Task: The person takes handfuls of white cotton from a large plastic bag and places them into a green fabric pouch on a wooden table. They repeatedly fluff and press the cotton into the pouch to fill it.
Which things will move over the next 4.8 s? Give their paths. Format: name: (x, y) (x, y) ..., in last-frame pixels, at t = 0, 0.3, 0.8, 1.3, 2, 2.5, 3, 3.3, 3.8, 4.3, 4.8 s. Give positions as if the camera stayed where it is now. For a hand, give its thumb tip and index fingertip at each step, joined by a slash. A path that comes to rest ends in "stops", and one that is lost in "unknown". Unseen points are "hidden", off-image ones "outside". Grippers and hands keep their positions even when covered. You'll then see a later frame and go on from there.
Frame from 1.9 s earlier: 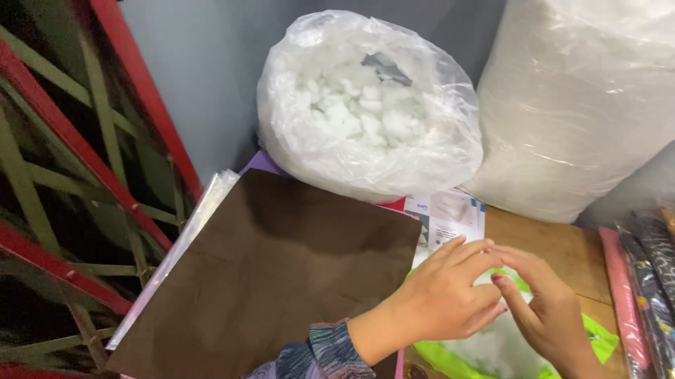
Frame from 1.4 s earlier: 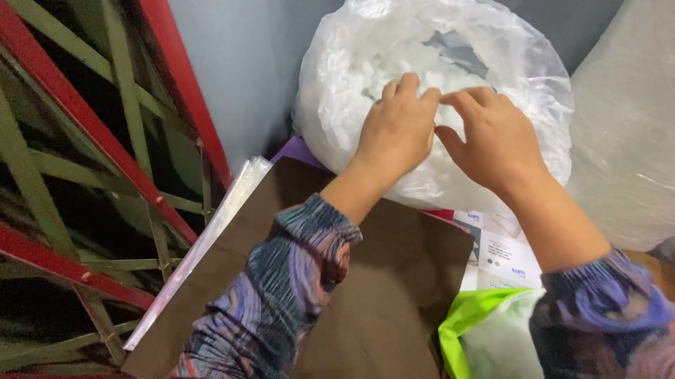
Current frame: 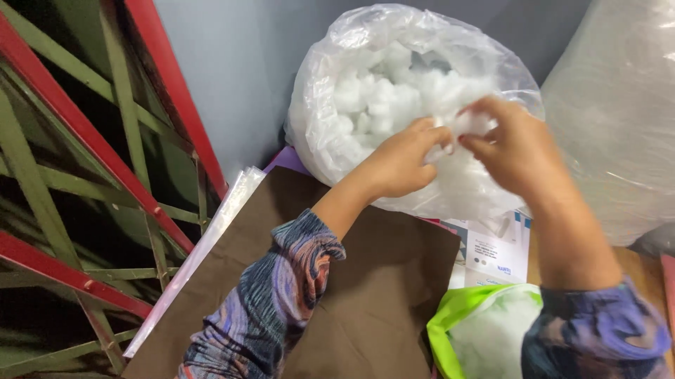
handful of white cotton: (460, 128) (470, 130) (476, 137) (517, 150) (483, 197) (505, 181) (519, 193) (519, 270) (533, 303) (541, 332) (546, 324)
left hand: (424, 168)/(447, 156) (416, 141)/(433, 102) (482, 105)/(474, 94) (465, 185)/(487, 125) (460, 232)/(466, 226) (476, 248)/(469, 248) (505, 191)/(498, 182) (512, 241)/(505, 210) (535, 300)/(507, 298) (566, 375)/(553, 307) (536, 329)/(520, 314)
right hand: (466, 142)/(461, 120) (483, 137)/(487, 126) (447, 173)/(473, 106) (516, 158)/(523, 141) (495, 227)/(496, 210) (520, 192)/(529, 177) (523, 199)/(530, 181) (519, 291)/(518, 260) (579, 337)/(568, 309) (542, 343)/(559, 328) (607, 353)/(603, 326)

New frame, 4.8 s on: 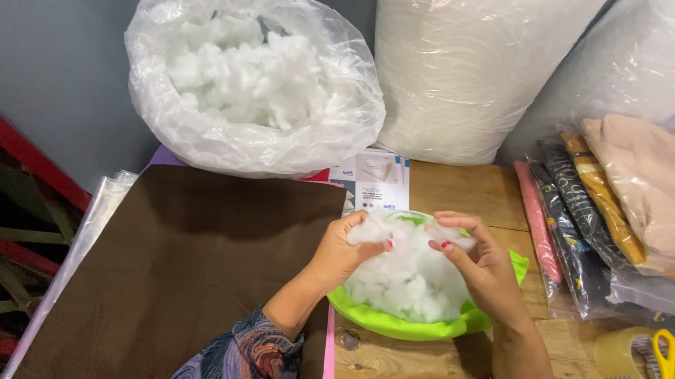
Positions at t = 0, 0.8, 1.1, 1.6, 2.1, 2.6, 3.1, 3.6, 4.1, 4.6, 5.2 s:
handful of white cotton: (401, 238) (360, 217) (365, 221) (376, 227) (385, 236) (388, 238) (342, 212) (347, 210) (356, 219) (387, 257) (381, 236)
left hand: (394, 245)/(382, 236) (370, 223)/(373, 200) (375, 230)/(377, 212) (386, 241)/(385, 219) (394, 243)/(388, 231) (396, 247)/(382, 240) (352, 208)/(347, 199) (359, 215)/(358, 197) (367, 223)/(366, 210) (378, 273)/(376, 268) (382, 246)/(375, 244)
right hand: (445, 245)/(439, 225) (473, 253)/(468, 235) (466, 278)/(460, 275) (403, 278)/(403, 239) (422, 256)/(418, 226) (419, 255)/(419, 253) (384, 274)/(371, 269) (375, 276)/(361, 263) (382, 268)/(372, 262) (410, 244)/(400, 243) (463, 244)/(449, 232)

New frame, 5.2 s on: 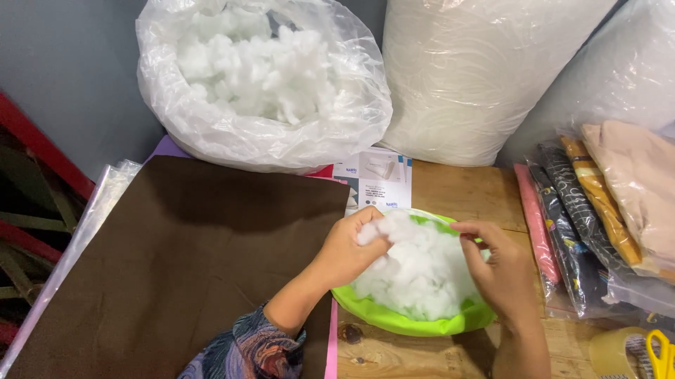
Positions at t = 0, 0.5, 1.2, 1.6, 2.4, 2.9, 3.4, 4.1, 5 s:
handful of white cotton: (387, 232) (387, 246) (390, 224) (399, 244) (362, 219) (369, 224) (393, 241) (413, 243) (373, 229)
left hand: (388, 241)/(381, 239) (389, 253)/(388, 240) (393, 242)/(390, 224) (400, 261)/(405, 233) (374, 221)/(370, 202) (370, 233)/(375, 200) (399, 248)/(398, 212) (410, 262)/(410, 227) (391, 236)/(389, 213)
right hand: (466, 241)/(453, 230) (452, 254)/(446, 233) (446, 238)/(444, 218) (420, 252)/(416, 241) (380, 299)/(374, 293) (390, 285)/(391, 260) (404, 268)/(419, 229) (443, 243)/(447, 243) (455, 243)/(444, 234)

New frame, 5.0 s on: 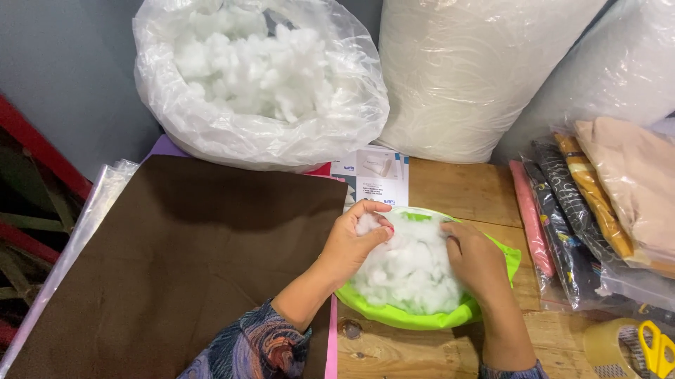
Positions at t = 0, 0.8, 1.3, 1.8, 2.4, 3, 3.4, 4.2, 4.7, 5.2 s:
handful of white cotton: (372, 225) (367, 222) (373, 224) (391, 242) (414, 243) hidden hidden hidden hidden hidden
left hand: (389, 232)/(387, 209) (382, 220)/(380, 203) (384, 219)/(384, 204) (384, 258)/(400, 207) (402, 251)/(409, 225) (401, 244)/(404, 251) (407, 257)/(408, 258) (387, 287)/(406, 258) (394, 257)/(407, 236) (416, 282)/(411, 237)
right hand: (452, 239)/(442, 230) (408, 267)/(404, 236) (435, 239)/(436, 218) (406, 255)/(402, 251) (430, 242)/(435, 241) (477, 239)/(469, 228) (460, 276)/(441, 244) (405, 273)/(406, 247) (437, 250)/(432, 237) (414, 278)/(411, 236)

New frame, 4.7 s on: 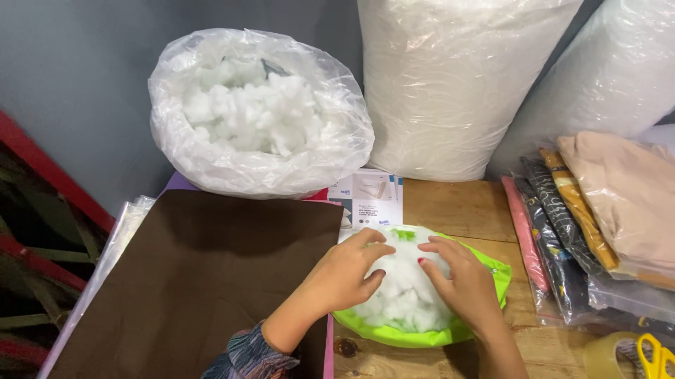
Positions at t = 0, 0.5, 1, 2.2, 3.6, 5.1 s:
left hand: (380, 272)/(392, 252) (407, 296)/(403, 253) (389, 297)/(403, 259) (408, 281)/(412, 251) (417, 293)/(411, 288) (363, 235)/(361, 210)
right hand: (424, 264)/(420, 251) (407, 292)/(404, 252) (424, 282)/(408, 254) (425, 278)/(421, 242) (469, 285)/(461, 275) (376, 227)/(369, 200)

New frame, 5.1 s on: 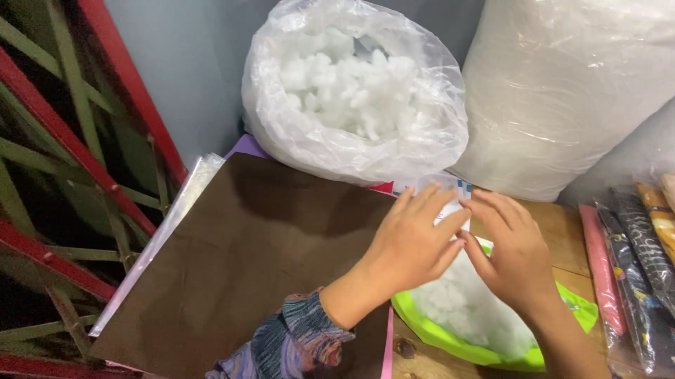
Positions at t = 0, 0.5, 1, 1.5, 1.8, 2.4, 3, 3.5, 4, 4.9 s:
handful of white cotton: hidden (379, 73) (405, 54) (427, 104) (461, 219) (462, 270) (461, 280) (456, 263) (451, 265) (468, 273)
left hand: (458, 238)/(464, 212) (370, 108)/(368, 69) (373, 71)/(379, 40) (401, 95)/(388, 78) (459, 203)/(470, 186) (464, 275)/(466, 275) (465, 280)/(470, 277) (454, 256)/(452, 249) (452, 262)/(453, 254) (468, 271)/(474, 249)
right hand: (465, 232)/(465, 202) (377, 98)/(389, 55) (420, 65)/(417, 49) (446, 116)/(452, 98) (445, 256)/(447, 243) (490, 287)/(497, 260) (487, 287)/(486, 268) (543, 269)/(545, 264) (467, 276)/(460, 277) (493, 291)/(495, 282)

